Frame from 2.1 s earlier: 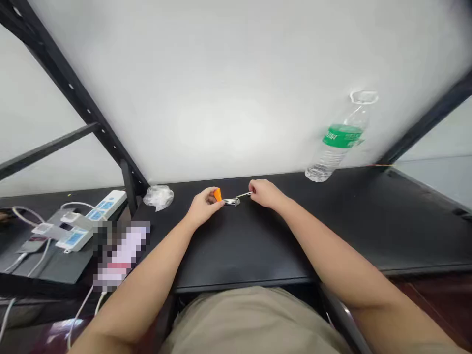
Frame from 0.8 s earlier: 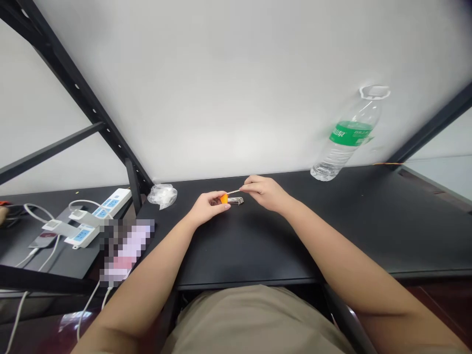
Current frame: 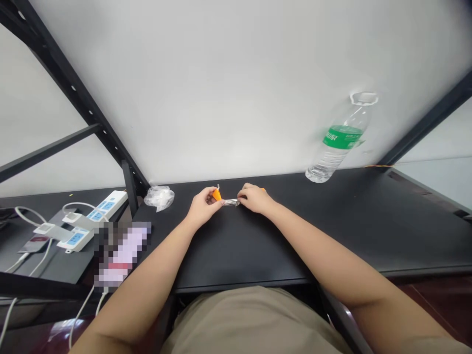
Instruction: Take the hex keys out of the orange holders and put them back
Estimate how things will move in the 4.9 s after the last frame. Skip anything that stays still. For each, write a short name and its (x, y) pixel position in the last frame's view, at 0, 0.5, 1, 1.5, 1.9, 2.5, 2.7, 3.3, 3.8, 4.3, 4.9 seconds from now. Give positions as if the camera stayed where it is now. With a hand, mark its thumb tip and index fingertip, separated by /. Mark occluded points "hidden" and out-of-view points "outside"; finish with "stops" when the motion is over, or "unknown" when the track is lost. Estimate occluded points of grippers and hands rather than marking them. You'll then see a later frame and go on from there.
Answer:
silver hex key: (232, 201) (242, 195) (230, 195) hidden hidden hidden hidden hidden hidden hidden hidden
silver hex key: hidden hidden hidden hidden hidden hidden hidden (231, 202) (231, 203) (242, 204) (230, 199)
right hand: (242, 198)/(241, 200) (251, 196)/(248, 197) (241, 195)/(234, 198) (238, 200)/(235, 199) (240, 202)/(240, 203) (242, 198)/(237, 201) (240, 198)/(234, 201) (238, 202)/(236, 202) (239, 202)/(240, 203) (250, 208)/(250, 207) (240, 198)/(235, 202)

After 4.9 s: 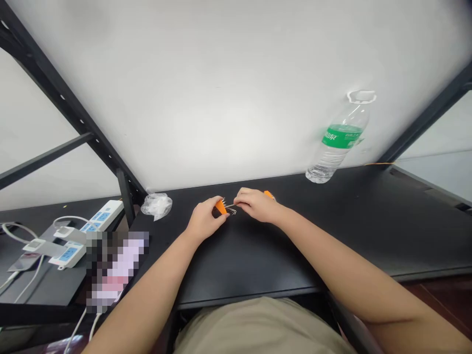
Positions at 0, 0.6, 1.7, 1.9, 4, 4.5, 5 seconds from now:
orange hex key holder: (221, 207) (216, 203) (218, 205) (218, 205) (224, 210) (219, 210) (212, 200)
left hand: (226, 215)/(224, 200) (223, 210)/(219, 196) (223, 212)/(221, 197) (224, 212)/(221, 197) (232, 218)/(230, 203) (229, 216)/(225, 200) (218, 206)/(213, 192)

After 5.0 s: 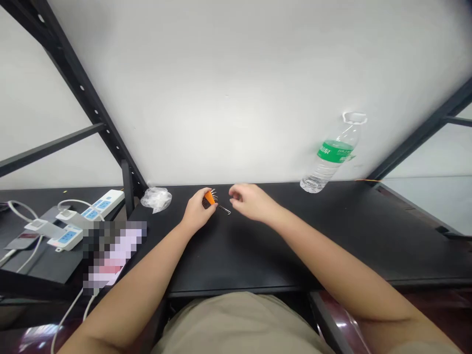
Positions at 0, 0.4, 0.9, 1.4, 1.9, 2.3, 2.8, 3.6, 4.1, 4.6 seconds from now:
orange hex key holder: (210, 198) (213, 201) (217, 203) (218, 203) (219, 206) (217, 202) (214, 200) (216, 203) stops
small silver hex key: hidden hidden (232, 219) (232, 219) (232, 219) (232, 219) (232, 220) (225, 210) stops
left hand: (215, 204)/(212, 190) (218, 207)/(216, 193) (222, 211)/(220, 195) (223, 210)/(221, 196) (223, 214)/(223, 199) (222, 210)/(219, 196) (218, 207)/(217, 193) (221, 211)/(220, 195) stops
right hand: (229, 202)/(230, 197) (234, 214)/(234, 214) (240, 216)/(239, 217) (236, 208)/(233, 211) (228, 208)/(223, 211) (228, 206)/(222, 208) (238, 223)/(238, 224) (231, 213)/(231, 217) (232, 211)/(232, 216) (233, 209)/(230, 214)

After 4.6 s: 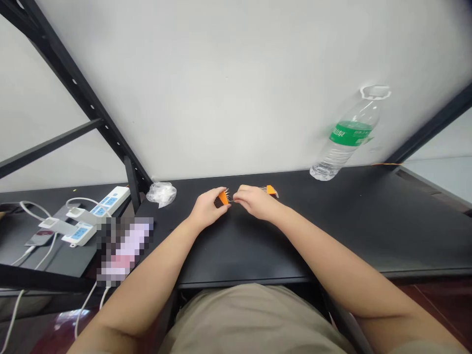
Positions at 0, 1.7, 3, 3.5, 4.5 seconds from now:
orange hex key holder: (271, 190) (271, 190) (270, 190) (234, 208) (224, 203)
left hand: (228, 205)/(227, 189) (232, 209)/(233, 195) (231, 212)/(232, 197) (229, 211)/(229, 201) (227, 211)/(227, 199)
right hand: (239, 200)/(237, 205) (235, 207)/(231, 212) (271, 192)/(269, 188) (241, 213)/(247, 209) (252, 208)/(253, 209)

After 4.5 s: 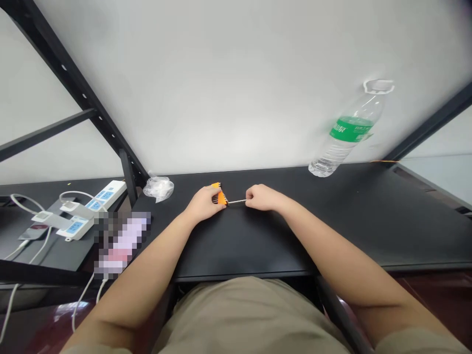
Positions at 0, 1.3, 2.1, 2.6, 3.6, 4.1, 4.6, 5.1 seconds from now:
orange hex key holder: (221, 199) (223, 195) (229, 197) (225, 197) (229, 197) (226, 195) (227, 196) (231, 200)
silver hex key: hidden hidden (235, 196) (247, 196) hidden hidden hidden hidden
thin silver hex key: hidden hidden hidden hidden (236, 195) (243, 195) (243, 204) hidden
left hand: (225, 206)/(224, 195) (227, 202)/(226, 190) (233, 205)/(231, 194) (230, 204)/(228, 192) (234, 206)/(232, 194) (231, 204)/(229, 193) (232, 203)/(229, 193) (236, 208)/(235, 195)
right hand: (249, 203)/(250, 205) (251, 199)/(256, 196) (237, 201)/(236, 199) (255, 196)/(256, 195) (240, 199)/(236, 196) (253, 195)/(249, 194) (253, 209)/(251, 207) (238, 200)/(235, 198)

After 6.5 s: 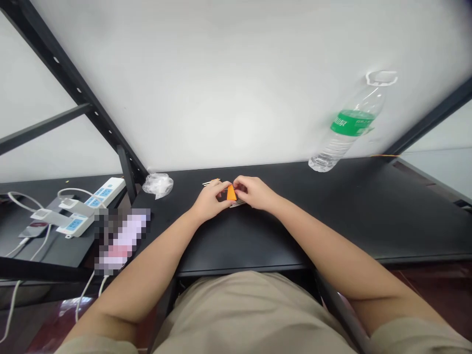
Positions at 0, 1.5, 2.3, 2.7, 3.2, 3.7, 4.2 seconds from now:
right hand: (238, 193)/(237, 192) (249, 204)/(247, 201) (252, 195)/(251, 199) (256, 195)/(254, 198) (251, 194)/(250, 195) (239, 191)/(235, 189) (237, 189)/(234, 187)

